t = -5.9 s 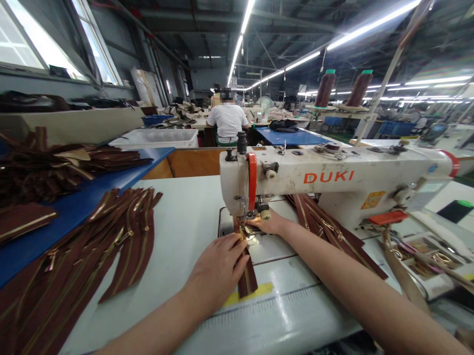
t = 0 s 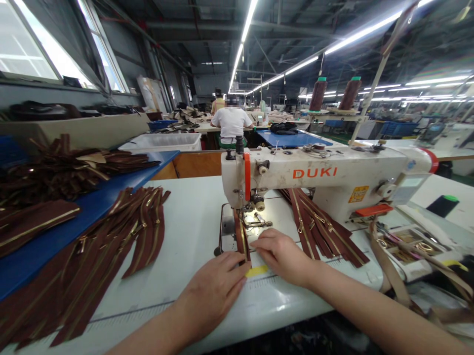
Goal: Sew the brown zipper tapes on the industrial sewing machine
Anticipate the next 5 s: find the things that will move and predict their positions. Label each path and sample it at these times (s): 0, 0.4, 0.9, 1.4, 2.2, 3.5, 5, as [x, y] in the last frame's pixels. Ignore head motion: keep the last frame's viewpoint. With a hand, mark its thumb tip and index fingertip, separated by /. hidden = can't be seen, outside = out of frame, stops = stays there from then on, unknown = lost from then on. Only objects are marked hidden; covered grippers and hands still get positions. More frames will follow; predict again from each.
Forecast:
brown zipper tape with gold teeth: [241, 238] [240, 236] [241, 235] [240, 227] [238, 219] [223, 230] hidden
left hand: [242, 278]/[256, 269] [243, 278]/[256, 268] [243, 274]/[254, 265] [243, 251]/[250, 244] [239, 242]/[243, 230] [215, 258]/[228, 251] [199, 282]/[218, 258]
right hand: [258, 251]/[251, 256] [248, 246]/[246, 248] [248, 249]/[251, 253] [246, 237]/[249, 239] [247, 234]/[247, 236] [249, 235]/[248, 240] [226, 237]/[233, 242]

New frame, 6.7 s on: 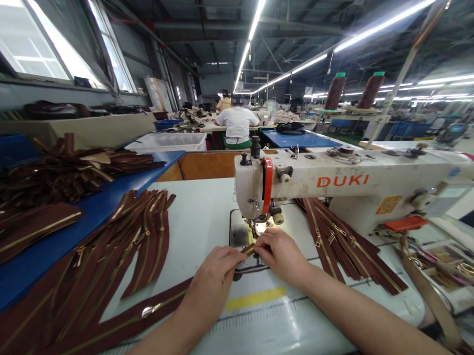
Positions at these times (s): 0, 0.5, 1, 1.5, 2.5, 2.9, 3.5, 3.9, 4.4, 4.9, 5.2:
brown zipper tape with gold teeth: [174, 298] [176, 297] [236, 261] [257, 317] [258, 305] [256, 304] [255, 304] [255, 304] [258, 304] [258, 304] [256, 292]
left hand: [233, 263]/[249, 261] [231, 268]/[254, 259] [241, 268]/[255, 268] [248, 273]/[263, 270] [248, 259]/[260, 251] [249, 257]/[261, 248] [251, 256]/[261, 247] [252, 258]/[261, 248] [252, 253]/[261, 245] [252, 254]/[262, 246] [248, 254]/[259, 246]
right hand: [257, 247]/[257, 253] [258, 247]/[258, 253] [257, 246]/[257, 251] [257, 245]/[256, 249] [262, 260]/[260, 264] [260, 260]/[260, 262] [261, 259]/[260, 260] [261, 263]/[260, 261] [262, 258]/[261, 258] stops

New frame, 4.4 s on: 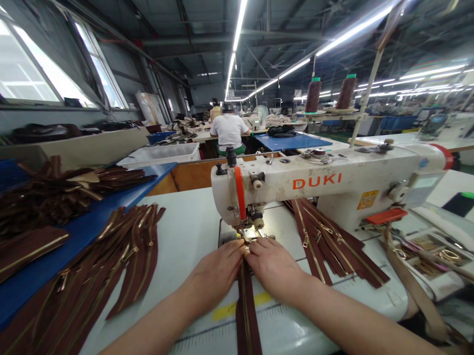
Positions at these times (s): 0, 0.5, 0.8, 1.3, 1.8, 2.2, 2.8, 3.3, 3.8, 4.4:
brown zipper tape with gold teeth: [247, 312] [246, 311] [244, 299] [244, 298] [244, 296] [246, 305] [257, 313] [256, 309] stops
left hand: [240, 260]/[249, 251] [239, 261]/[250, 252] [236, 262]/[247, 252] [235, 262]/[249, 253] [237, 262]/[250, 253] [236, 266]/[249, 254] outside/[273, 330] [262, 338]/[271, 324] [257, 332]/[272, 320] [254, 340]/[274, 327]
right hand: [250, 265]/[249, 264] [250, 264]/[250, 264] [249, 266]/[249, 266] [249, 268]/[246, 266] [249, 265]/[247, 265] [251, 261]/[250, 266] [267, 299]/[260, 312] [262, 299]/[258, 308] [264, 304]/[255, 305] [261, 309]/[255, 304]

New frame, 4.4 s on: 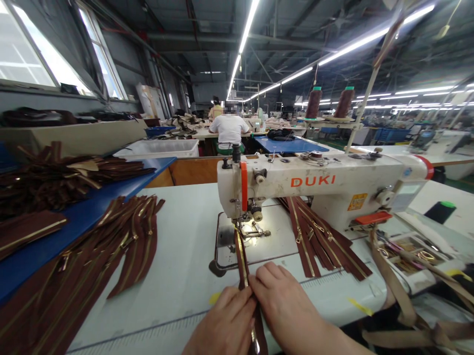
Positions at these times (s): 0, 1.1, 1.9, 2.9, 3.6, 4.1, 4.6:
brown zipper tape with gold teeth: [251, 294] [249, 309] [250, 310] [245, 291] [244, 287] [245, 290] [241, 277]
left hand: [248, 319]/[266, 310] [240, 283]/[254, 283] [237, 283]/[255, 277] [237, 268]/[250, 263] [237, 258]/[248, 252] [238, 259]/[248, 251] [239, 263]/[247, 250]
right hand: [254, 296]/[249, 291] [257, 294]/[251, 292] [256, 297]/[255, 295] [251, 275]/[252, 276] [250, 264]/[249, 264] [254, 253]/[248, 256] [243, 224]/[247, 225]

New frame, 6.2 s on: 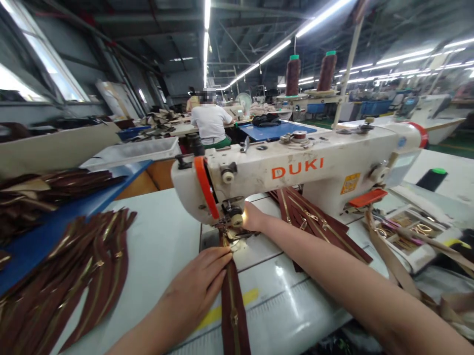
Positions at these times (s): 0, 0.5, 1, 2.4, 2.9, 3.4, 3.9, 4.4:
brown zipper tape with gold teeth: [232, 298] [237, 311] [244, 309] [240, 276] [274, 256] [272, 251] [247, 257] [203, 261]
left hand: [224, 274]/[234, 259] [228, 276]/[234, 266] [224, 276]/[233, 269] [214, 233]/[218, 233] [207, 250]/[205, 257] [205, 254]/[205, 261] [203, 249]/[201, 264] [210, 245]/[213, 251]

